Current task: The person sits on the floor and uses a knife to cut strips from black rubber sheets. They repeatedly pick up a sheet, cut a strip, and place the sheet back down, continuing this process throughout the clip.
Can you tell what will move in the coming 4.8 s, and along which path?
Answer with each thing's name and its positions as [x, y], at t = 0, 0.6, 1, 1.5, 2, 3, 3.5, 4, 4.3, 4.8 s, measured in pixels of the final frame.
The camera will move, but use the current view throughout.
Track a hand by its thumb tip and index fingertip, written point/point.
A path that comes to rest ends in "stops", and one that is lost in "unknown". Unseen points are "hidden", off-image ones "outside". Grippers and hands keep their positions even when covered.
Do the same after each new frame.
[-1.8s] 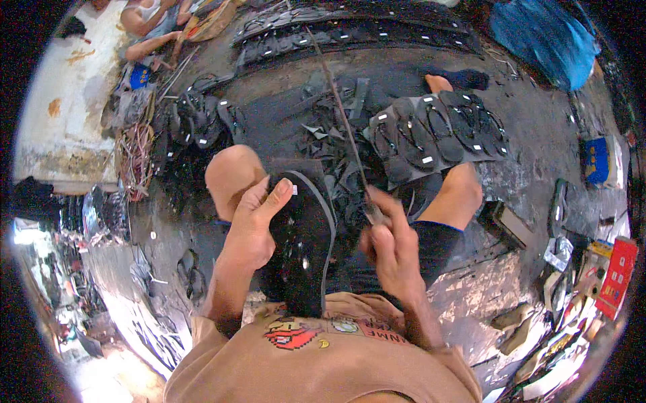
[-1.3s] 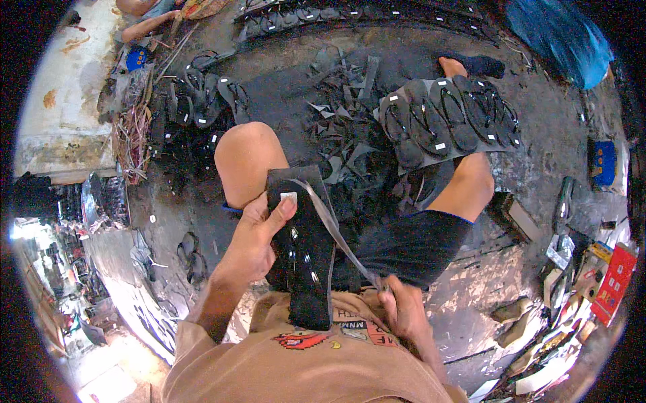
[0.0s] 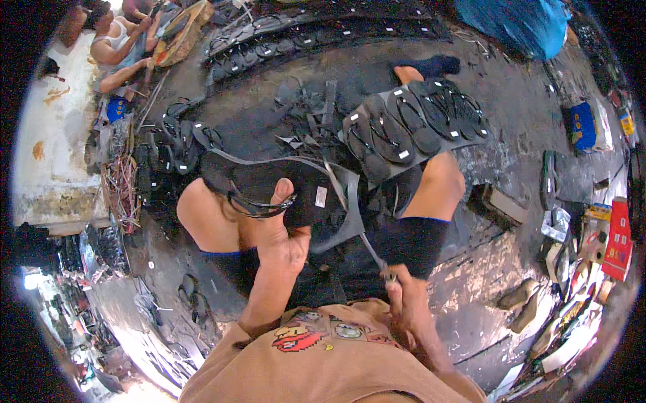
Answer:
long knife: [361, 234] [348, 204] [335, 200] [272, 181] [508, 242] [511, 213] [534, 206] [512, 205] [493, 221] [366, 162]
black rubber sheet of flip-flops: [414, 126] [414, 126] [414, 126] [414, 126] [414, 126] [412, 120] [413, 118] [404, 111] [397, 117] [397, 120]
black flip-flop: [278, 191] [276, 185] [285, 204] [282, 218] hidden hidden hidden hidden hidden hidden
black flip-flop: [363, 149] [363, 149] [363, 149] [363, 149] [364, 142] [366, 129] [363, 119] [354, 120] [342, 109] [344, 108]
black flip-flop: [389, 131] [389, 131] [389, 131] [389, 131] [389, 127] [391, 121] [389, 117] [382, 112] [372, 110] [372, 111]
black flip-flop: [414, 121] [414, 121] [414, 121] [414, 121] [415, 118] [418, 114] [416, 113] [411, 109] [404, 114] [403, 113]
left hand: [284, 187]/[282, 176] [273, 177]/[282, 174] [295, 198]/[287, 185] [301, 239]/[290, 211] [327, 141]/[331, 141] [351, 143]/[356, 144] [373, 131]/[367, 126] [374, 126]/[360, 132] [356, 116]/[350, 124] [342, 113]/[339, 127]
right hand: [389, 273]/[385, 267] [384, 263]/[380, 263] [377, 260]/[382, 252] [335, 215]/[337, 214] [520, 239]/[517, 233] [500, 233]/[496, 234] [512, 231]/[523, 227] [494, 237]/[506, 228] [481, 225]/[489, 217] [367, 202]/[369, 214]

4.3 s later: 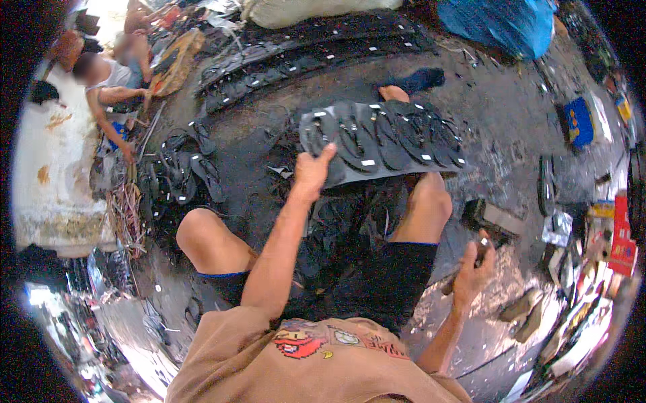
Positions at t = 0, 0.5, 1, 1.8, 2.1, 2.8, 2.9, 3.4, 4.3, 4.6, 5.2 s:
long knife: [482, 242] [348, 194] [343, 189] [341, 139] [340, 117] [313, 285] [320, 291] [229, 232] [337, 259] [301, 210] [299, 232]
black rubber sheet of flip-flops: [382, 141] [380, 146] [380, 146] [384, 148] [402, 142] stops
black flip-flop: [320, 143] [324, 140] [323, 141] [326, 150] [292, 182] [215, 321] [216, 319] [220, 283] [199, 249] [240, 240] [219, 251]
black flip-flop: [353, 138] [352, 140] [351, 144] [360, 150] [361, 156] stops
left hand: [337, 146]/[334, 153] [321, 146]/[320, 160] [324, 156]/[324, 165] [326, 159]/[326, 171] [304, 220]/[291, 202] [242, 254]/[254, 248] [243, 258]/[256, 252] [258, 255]/[261, 248] [263, 216]/[262, 213] [295, 250]/[283, 229] [263, 260]/[259, 247]
right hand: [470, 247]/[479, 237] [350, 233]/[354, 244] [340, 197]/[346, 203] [342, 159]/[347, 157] [327, 150]/[316, 168] [351, 329]/[358, 321] [357, 337]/[365, 329] [295, 244]/[298, 224] [360, 304]/[363, 301] [347, 264]/[359, 262] [313, 269]/[319, 269]

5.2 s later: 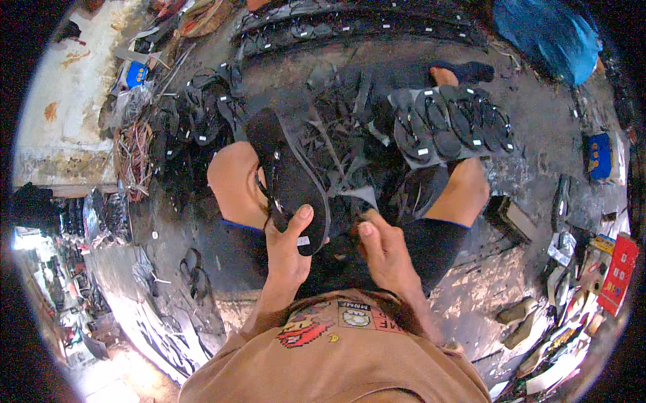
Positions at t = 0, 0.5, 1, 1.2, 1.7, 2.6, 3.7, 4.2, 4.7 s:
long knife: [348, 186] [297, 161] [372, 73] [364, 197] [312, 189] [369, 185] [543, 220] [415, 171] [343, 154]
black rubber sheet of flip-flops: [449, 124] [449, 124] [449, 124] [449, 124] [449, 124] [449, 124] [449, 124] [376, 117] [371, 117]
black flip-flop: [288, 181] [291, 187] [321, 213] [295, 242] [297, 254] [284, 137] hidden hidden hidden
black flip-flop: [411, 126] [411, 126] [411, 126] [411, 126] [411, 126] [411, 126] [411, 126] [321, 143] [322, 148]
black flip-flop: [438, 124] [438, 124] [438, 124] [438, 124] [438, 124] [438, 124] [438, 124] [347, 130] [346, 132]
left hand: [308, 210]/[302, 196] [306, 223]/[305, 211] [319, 225]/[286, 173] [286, 179]/[297, 171] [302, 205]/[305, 192] [302, 141]/[308, 132] [419, 133]/[390, 127] [333, 144]/[322, 153] [332, 151]/[327, 161]
right hand: [359, 228]/[360, 230] [340, 212]/[342, 210] [322, 148]/[333, 156] [367, 218]/[362, 213] [372, 231]/[378, 225] [386, 236]/[387, 229] [525, 244]/[505, 238] [405, 206]/[405, 200] [361, 188]/[376, 195]

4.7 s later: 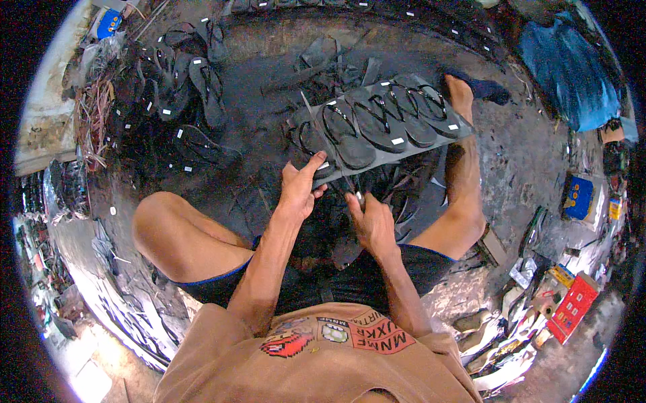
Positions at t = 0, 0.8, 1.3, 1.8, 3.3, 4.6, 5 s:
long knife: [333, 153] [294, 112] [420, 60] [341, 246] [372, 245] [398, 115] [418, 169]
black rubber sheet of flip-flops: [382, 126] [394, 143] stops
black flip-flop: [312, 146] [298, 158] [312, 242] [303, 333] [327, 235] [319, 208] [315, 301]
black flip-flop: [346, 134] [345, 158] stops
left hand: [324, 152]/[314, 159] [301, 168]/[297, 169] [313, 289]/[264, 240] [293, 247]/[313, 226] [337, 239]/[340, 209] [313, 248]/[310, 229] [289, 221]/[298, 196]
right hand: [350, 198]/[362, 204] [300, 154]/[312, 150] [352, 153]/[340, 149] [373, 307]/[368, 297] [392, 297]/[395, 288] [397, 126]/[379, 133] [388, 266]/[388, 238]

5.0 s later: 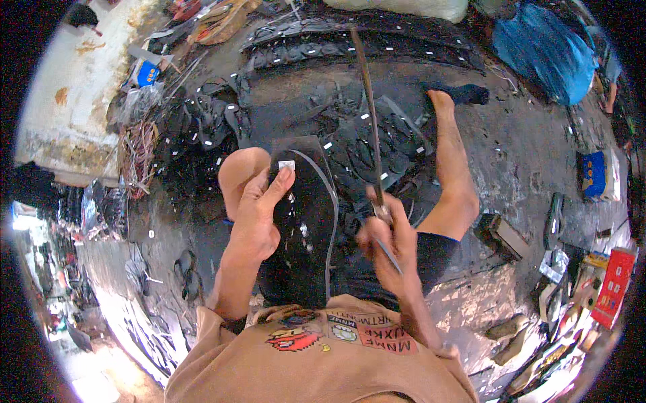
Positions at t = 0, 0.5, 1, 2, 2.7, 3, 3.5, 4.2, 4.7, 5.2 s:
long knife: [374, 136] [337, 246] [269, 180] [336, 205] [530, 210] [445, 194] [361, 179] [356, 186] [324, 153] [320, 142]
black rubber sheet of flip-flops: [382, 146] [382, 146] [382, 146] [382, 146] [382, 146] [373, 149] [361, 124] [361, 133] [361, 129] [371, 133]
black flip-flop: [303, 224] [304, 253] [304, 243] [310, 209] hidden hidden hidden hidden hidden hidden
black flip-flop: [350, 158] [350, 158] [350, 158] [350, 158] [350, 158] [340, 166] [320, 146] [319, 150] [309, 149] [315, 149]
left hand: [287, 168]/[296, 162] [293, 208]/[305, 200] [311, 206]/[317, 198] [329, 224]/[316, 201] [296, 153]/[293, 156] [359, 177]/[323, 184] [327, 156]/[332, 173] [334, 168]/[340, 182] [328, 163]/[334, 178] [328, 165]/[333, 179]
right hand: [370, 216]/[369, 197] [371, 293]/[375, 288] [334, 192]/[324, 170] [385, 261]/[393, 260] [512, 233]/[493, 232] [430, 220]/[422, 221] [371, 221]/[377, 227] [362, 193]/[368, 189] [359, 192]/[359, 180] [346, 168]/[353, 160]

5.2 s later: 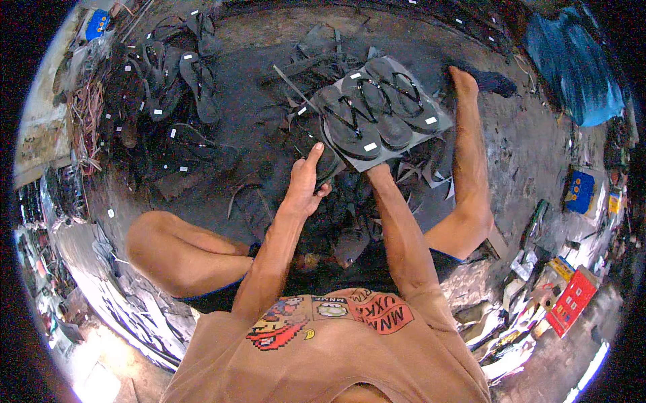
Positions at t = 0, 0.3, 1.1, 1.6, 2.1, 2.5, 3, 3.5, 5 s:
long knife: [305, 101] [327, 106] [352, 275] [310, 222] [495, 157] [386, 267] [353, 199] [333, 233] [336, 270]
black rubber sheet of flip-flops: [384, 111] [404, 111] stops
black flip-flop: [315, 144] [310, 184] [342, 378] [340, 351] [493, 366] [452, 357] [356, 276] [329, 276] [339, 363]
left hand: [320, 145]/[324, 163] [306, 190]/[310, 202] [316, 290]/[322, 261] [335, 286]/[328, 261] [316, 250]/[307, 213] [398, 268]/[396, 255] [365, 282]/[346, 237] [321, 263]/[305, 229] [308, 262]/[320, 240]
right hand: [336, 138]/[344, 127] [330, 122]/[337, 132] [375, 327]/[375, 316] [382, 280]/[385, 269] [461, 213]/[442, 207] [391, 313]/[389, 304] [399, 270]/[404, 265] [365, 299]/[367, 290] [365, 315]/[372, 306]

